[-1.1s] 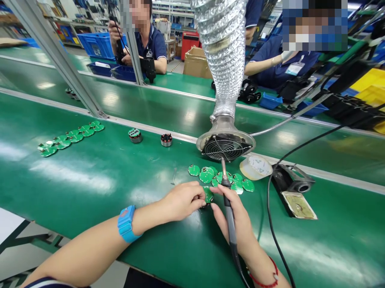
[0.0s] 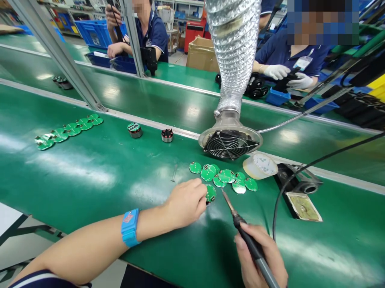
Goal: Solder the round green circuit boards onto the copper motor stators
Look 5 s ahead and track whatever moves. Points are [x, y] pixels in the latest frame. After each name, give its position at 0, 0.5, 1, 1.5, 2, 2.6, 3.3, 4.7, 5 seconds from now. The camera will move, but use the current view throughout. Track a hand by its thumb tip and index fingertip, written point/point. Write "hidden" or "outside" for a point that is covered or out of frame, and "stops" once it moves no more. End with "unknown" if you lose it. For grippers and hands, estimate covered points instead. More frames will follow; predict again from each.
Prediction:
soldering iron: [249, 240] [247, 243] [248, 243] [261, 238] [284, 211] [235, 207] [238, 208] [228, 211] [238, 207]
motor stator with round green circuit board: [210, 194] [210, 193] [210, 192] [210, 193] [211, 193] [211, 198] stops
left hand: [200, 197]/[201, 201] [200, 196]/[202, 201] [201, 198]/[202, 202] [200, 198]/[202, 201] [202, 197]/[202, 200] [204, 197]/[207, 202] [212, 217]/[214, 190] [213, 204]/[217, 187] [215, 202]/[220, 187]
right hand: [236, 237]/[236, 225] [235, 237]/[234, 229] [235, 237]/[234, 229] [254, 235]/[256, 227] [263, 192]/[263, 184] [214, 200]/[218, 186] [215, 207]/[220, 187] [223, 215]/[216, 187] [228, 205]/[227, 184]

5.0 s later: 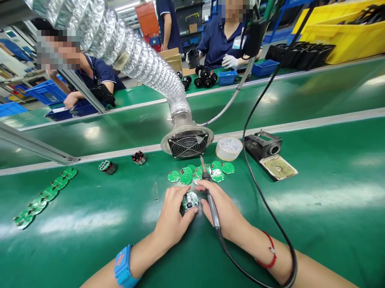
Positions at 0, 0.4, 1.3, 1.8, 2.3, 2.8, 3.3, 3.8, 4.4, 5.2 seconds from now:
soldering iron: [211, 200] [209, 201] [205, 203] [205, 205] [207, 204] [206, 203] [204, 212] [205, 212] [223, 199] [225, 199]
motor stator with round green circuit board: [190, 202] [191, 204] [187, 207] [185, 208] [187, 208] [185, 206] [183, 211] [184, 203] [180, 201] [105, 176]
left hand: [192, 205]/[192, 188] [194, 207]/[193, 193] [190, 210]/[191, 197] [188, 212]/[191, 200] [186, 200]/[183, 206] [187, 199]/[182, 206] [188, 211]/[188, 202] [188, 209]/[191, 206] [188, 204]/[188, 185] [135, 170]/[137, 166]
right hand: [205, 202]/[193, 184] [200, 200]/[193, 184] [198, 202]/[190, 191] [198, 204]/[191, 193] [195, 205]/[192, 188] [193, 201]/[192, 191] [195, 216]/[186, 200] [194, 211]/[188, 201] [206, 196]/[204, 180] [209, 192]/[202, 180]

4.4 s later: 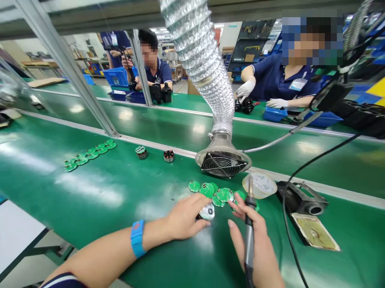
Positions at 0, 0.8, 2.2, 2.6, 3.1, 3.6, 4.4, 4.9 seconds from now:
soldering iron: [249, 232] [252, 233] [237, 210] [232, 226] [224, 227] [229, 231] [226, 230] [254, 243]
motor stator with round green circuit board: [206, 212] [142, 158] stops
copper motor stator: [169, 156] [166, 159] [208, 221] [208, 221] [208, 221] [211, 225] [207, 226] [207, 225]
round green circuit board: hidden hidden [227, 210] [221, 220] [213, 221] [215, 220] [210, 219] [210, 219]
left hand: [205, 218]/[211, 200] [164, 164]/[166, 161] [200, 227]/[206, 205] [197, 224]/[201, 216] [198, 224]/[196, 230] [209, 222]/[211, 228] [204, 217]/[206, 224] [201, 213]/[203, 219]
right hand: [230, 220]/[233, 204] [237, 218]/[232, 203] [226, 212]/[229, 198] [224, 227]/[217, 210] [215, 231]/[210, 211] [217, 230]/[214, 210] [217, 224]/[212, 214] [231, 220]/[226, 208]

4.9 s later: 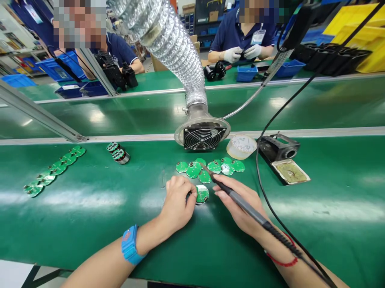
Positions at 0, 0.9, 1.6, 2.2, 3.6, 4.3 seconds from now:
soldering iron: [242, 203] [255, 204] [211, 202] [210, 199] [235, 243] [234, 225]
left hand: [192, 191]/[195, 196] [193, 190]/[195, 196] [190, 189]/[193, 186] [191, 190]/[195, 196] [191, 194]/[193, 199] [191, 194]/[193, 199]
right hand: [219, 189]/[212, 179] [229, 194]/[223, 197] [203, 199]/[193, 183] [201, 200]/[193, 180] [220, 232]/[218, 228] [220, 213]/[213, 197]

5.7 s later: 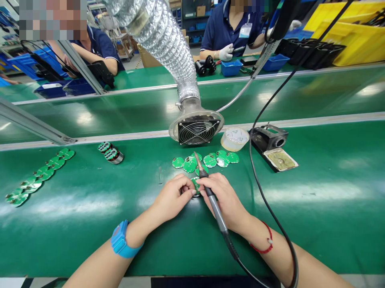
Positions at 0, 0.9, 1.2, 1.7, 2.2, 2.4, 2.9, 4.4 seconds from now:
soldering iron: [211, 196] [251, 227] [246, 227] [247, 228] [218, 192] [212, 191] [217, 189] [211, 189]
left hand: [193, 189]/[193, 194] [193, 190]/[194, 198] [193, 190]/[194, 199] [193, 190]/[193, 199] [192, 191]/[192, 198] [190, 184]/[188, 191] [190, 182]/[194, 186] [192, 193]/[194, 171]
right hand: [203, 189]/[192, 183] [236, 219]/[232, 210] [229, 217]/[222, 213] [229, 217]/[224, 212] [207, 186]/[194, 174] [203, 186]/[190, 173] [200, 187]/[196, 172] [200, 189]/[192, 173]

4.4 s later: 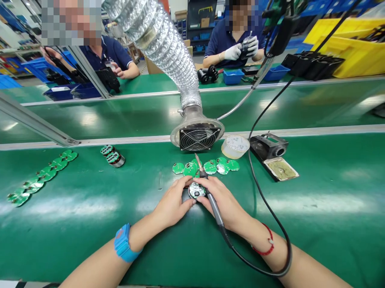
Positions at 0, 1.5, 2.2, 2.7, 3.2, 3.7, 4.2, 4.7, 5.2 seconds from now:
soldering iron: [211, 197] [213, 194] [214, 193] [215, 194] [214, 193] [209, 203] [208, 205] [210, 196] [211, 195]
left hand: [191, 200]/[194, 178] [198, 199]/[202, 186] [194, 190]/[194, 192] [192, 190]/[193, 194] [194, 188]/[192, 194] [192, 199]/[194, 192] [191, 199]/[195, 192] [193, 200]/[195, 190] [194, 197]/[196, 188]
right hand: [199, 196]/[192, 180] [205, 194]/[199, 181] [203, 194]/[200, 177] [202, 192]/[200, 178] [203, 190]/[197, 179] [198, 204]/[190, 186] [198, 203]/[189, 190] [200, 198]/[191, 187] [202, 199]/[193, 184]

